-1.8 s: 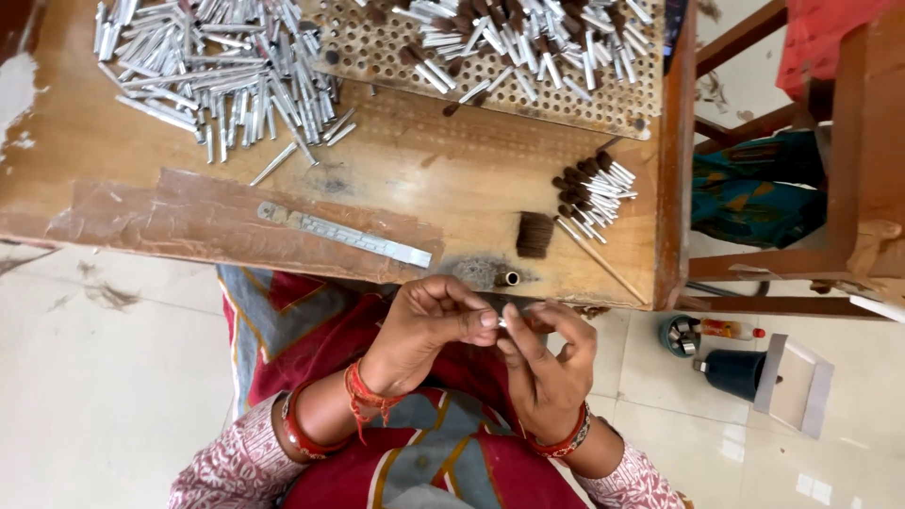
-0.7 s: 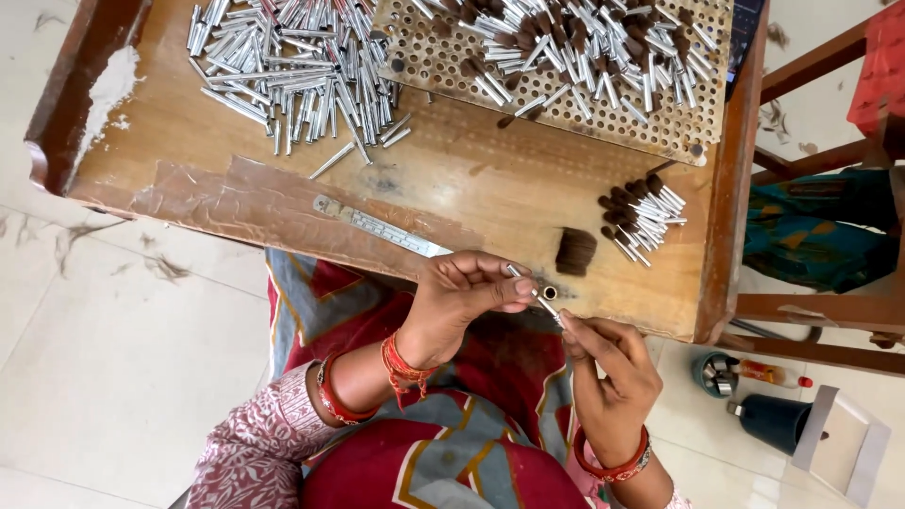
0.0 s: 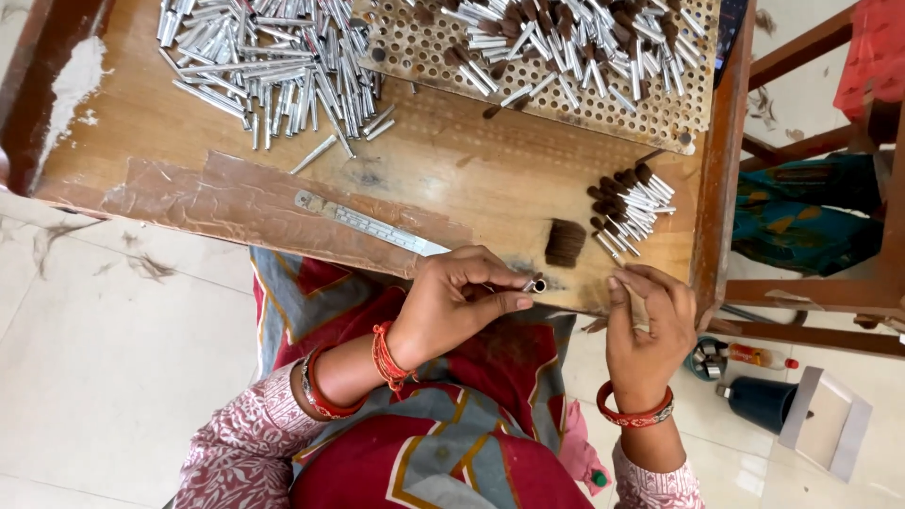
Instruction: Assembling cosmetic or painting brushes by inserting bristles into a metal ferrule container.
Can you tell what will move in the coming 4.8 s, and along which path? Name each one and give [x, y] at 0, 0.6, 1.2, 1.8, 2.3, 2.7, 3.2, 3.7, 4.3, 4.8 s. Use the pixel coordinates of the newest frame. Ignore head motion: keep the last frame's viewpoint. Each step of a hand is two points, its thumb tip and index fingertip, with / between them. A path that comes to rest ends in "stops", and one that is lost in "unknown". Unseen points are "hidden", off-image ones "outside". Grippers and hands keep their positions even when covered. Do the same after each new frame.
wooden-handled thin brush tool: [622, 266] [651, 275] stops
steel ruler: [373, 226] [373, 226] [373, 226] [383, 223] [373, 231] [366, 232] [388, 207] stops
silver ferrule with brown bristles: [525, 287] [535, 317] [531, 311] [499, 300] [474, 286] [473, 287] [627, 223] hidden hidden hidden
left hand: [522, 300]/[525, 280] [526, 332]/[523, 318] [523, 332]/[520, 304] [430, 292]/[429, 243] [426, 304]/[434, 259] [427, 305]/[435, 262] [491, 247]/[493, 219] [563, 245]/[571, 233] [566, 254]/[574, 234] [555, 259]/[571, 234]
right hand: [611, 282]/[616, 272] [543, 324]/[545, 312] [535, 326]/[538, 311] [506, 314]/[508, 293] [487, 302]/[487, 283] [484, 302]/[481, 285] [629, 236]/[637, 220] [602, 301]/[576, 272] [593, 301]/[575, 277] [577, 296]/[569, 282]

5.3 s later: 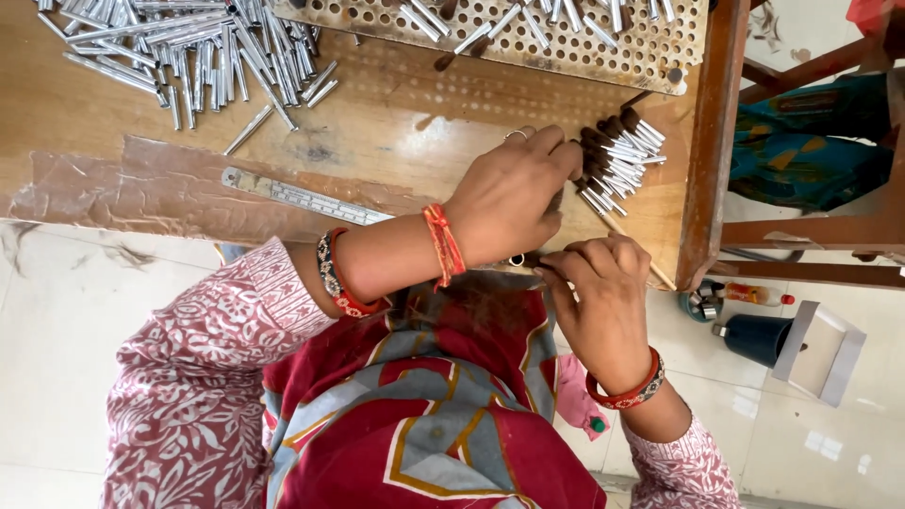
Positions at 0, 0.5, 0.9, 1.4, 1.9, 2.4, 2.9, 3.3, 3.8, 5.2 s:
small brass cylinder mould: [516, 259] [516, 259] [516, 259] [516, 259] [516, 259] [524, 271] [526, 282] [528, 287] [544, 283] [533, 271]
small tuft of brown bristles: [534, 260] [530, 269] [518, 298] [529, 312] [535, 283] [532, 270] [533, 280] [535, 284] [547, 274] [537, 267]
left hand: [540, 209]/[562, 174] [465, 248]/[459, 222] [512, 315]/[511, 297] [520, 317]/[519, 322] [501, 285]/[495, 254] [509, 282]/[520, 259] [512, 293]/[519, 258] [511, 300]/[522, 248] [372, 187]/[371, 171] [415, 216]/[403, 188]
right hand: [543, 274]/[547, 259] [541, 281]/[538, 267] [534, 311]/[534, 298] [529, 331]/[535, 304] [557, 286]/[558, 277] [537, 282]/[542, 267] [527, 306]/[538, 262] [530, 306]/[554, 256] [532, 281]/[545, 263] [533, 279]/[545, 263]

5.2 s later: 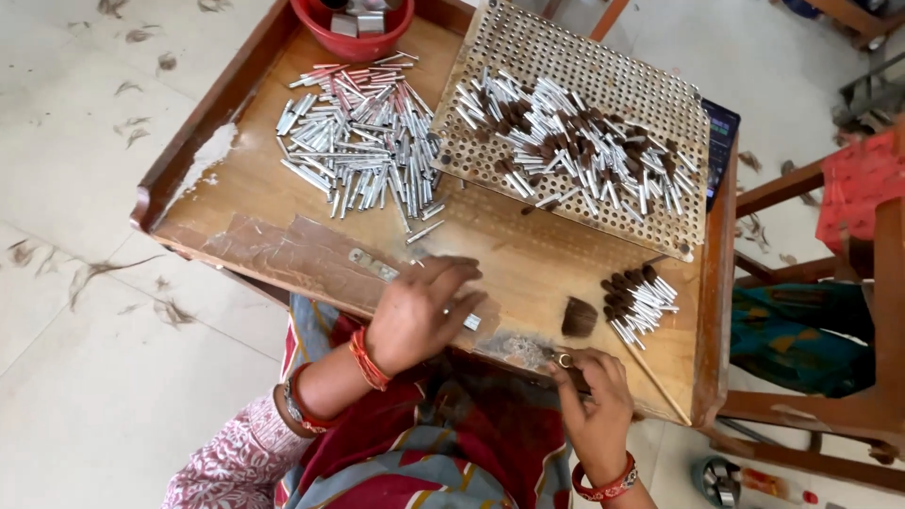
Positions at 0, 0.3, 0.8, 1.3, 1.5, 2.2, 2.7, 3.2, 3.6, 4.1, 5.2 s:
small brass cylinder mould: [563, 361] [560, 354] [558, 347] stops
small tuft of brown bristles: [564, 361] [560, 354] [556, 349] [551, 349] [552, 349] [566, 364] [550, 391] [541, 387] [549, 398] [544, 391] [550, 396]
left hand: [478, 300]/[473, 278] [545, 375]/[538, 342] [555, 366]/[545, 339] [543, 359]/[541, 341] [539, 359]/[540, 342] [547, 384]/[541, 358] [537, 387]/[546, 393] [527, 381]/[529, 383] [536, 396]/[532, 399] [497, 325]/[495, 319] [523, 380]/[532, 377]
right hand: [560, 370]/[571, 358] [562, 372]/[564, 350] [560, 370]/[562, 344] [546, 376]/[554, 345] [548, 369]/[554, 337] [577, 367]/[574, 360] [559, 393]/[558, 382] [551, 408]/[552, 384] [552, 409]/[550, 379] [555, 399]/[555, 381] [562, 403]/[564, 393]

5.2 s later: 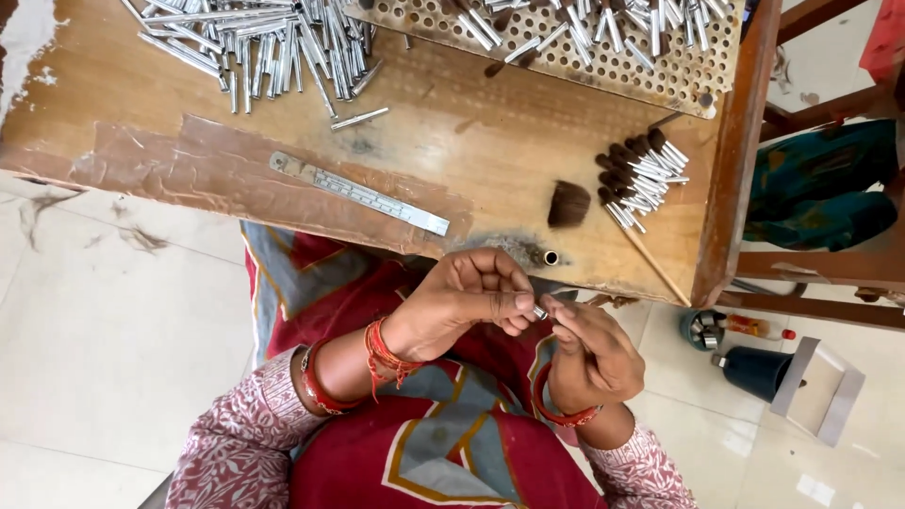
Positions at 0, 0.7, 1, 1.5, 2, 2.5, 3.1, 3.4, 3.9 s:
wooden-handled thin brush tool: [649, 259] [649, 259] [649, 259] [649, 259] [649, 259] [649, 259] [649, 259] [649, 259] [610, 278]
silver metal ferrule: [539, 311] [533, 320] [529, 300] [535, 303] [535, 297] [543, 302] [541, 296] [526, 278] [507, 227]
left hand: [517, 298]/[527, 291] [516, 301]/[515, 295] [515, 290]/[508, 280] [517, 295]/[515, 285] [521, 299]/[519, 283] [523, 297]/[524, 284] [523, 292]/[518, 281] [516, 284]/[521, 267] [500, 232]/[502, 221]
right hand: [561, 319]/[564, 308] [545, 322]/[549, 310] [542, 311]/[546, 291] [544, 317]/[548, 288] [556, 323]/[561, 293] [551, 324]/[574, 292] [543, 307]/[553, 284] [571, 282]/[583, 266] [607, 290]/[611, 270]

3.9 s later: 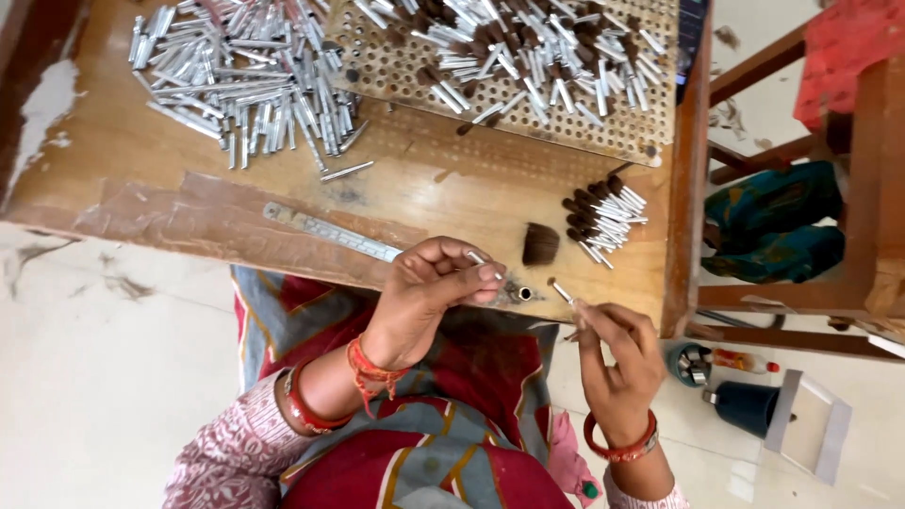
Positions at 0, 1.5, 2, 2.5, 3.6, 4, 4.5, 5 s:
wooden-handled thin brush tool: [583, 311] [610, 303] [610, 303] [610, 303] [610, 303] [610, 303] [581, 321] [555, 338]
steel ruler: [339, 236] [339, 236] [339, 236] [339, 236] [346, 242] [361, 225] [327, 216] [327, 216]
silver metal ferrule: [485, 266] [527, 325] [527, 325] [527, 316] [452, 294] [503, 281] [587, 224] hidden
small tuft of brown bristles: hidden hidden hidden [533, 303] [439, 286] [490, 273] hidden hidden
left hand: [479, 271]/[481, 260] [522, 339]/[524, 324] [519, 343]/[522, 325] [466, 337]/[478, 319] [398, 301]/[407, 270] [407, 289]/[405, 253] [526, 219]/[529, 193] [543, 215]/[548, 190]
right hand: [582, 322]/[584, 304] [535, 332]/[538, 318] [537, 329]/[537, 317] [526, 334]/[528, 322] [462, 306]/[459, 289] [515, 290]/[517, 275] [604, 236]/[606, 219] [565, 345]/[574, 345]

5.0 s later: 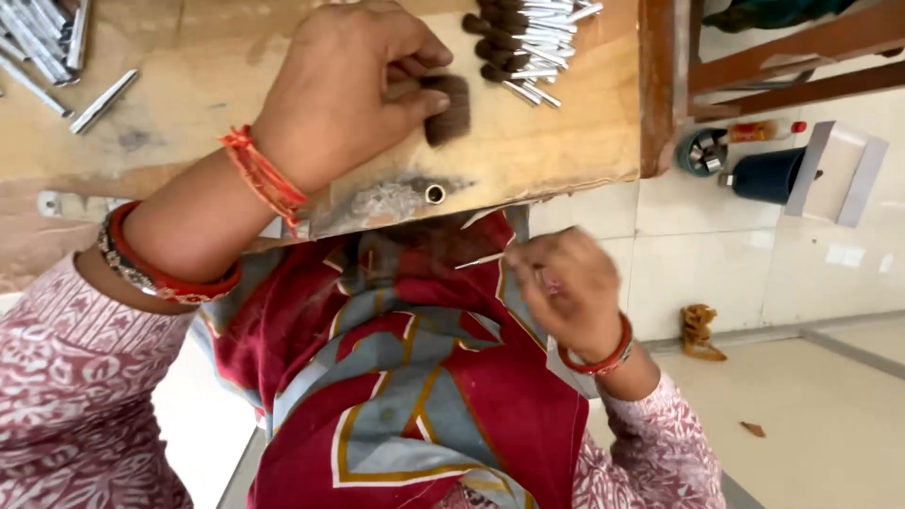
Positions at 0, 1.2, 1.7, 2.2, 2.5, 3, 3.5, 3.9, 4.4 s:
wooden-handled thin brush tool: [498, 257] [536, 252] [594, 112] stops
small brass cylinder mould: [434, 194] [434, 194] [496, 174] [556, 154] [553, 157] [547, 162] [542, 167] stops
left hand: [442, 105]/[437, 66] [451, 106]/[445, 80] [425, 83]/[419, 60] [454, 143]/[451, 121] [455, 174]/[455, 160] [464, 196]/[467, 150] [464, 189]/[478, 134] [453, 156]/[470, 108] [386, 197]/[373, 158]
right hand: [520, 257]/[529, 255] [537, 263]/[544, 244] [426, 210]/[415, 166] [541, 183]/[537, 156] [515, 226]/[474, 206] [486, 230]/[474, 215] [489, 227]/[477, 216] [482, 227]/[471, 213] [480, 230]/[460, 209]

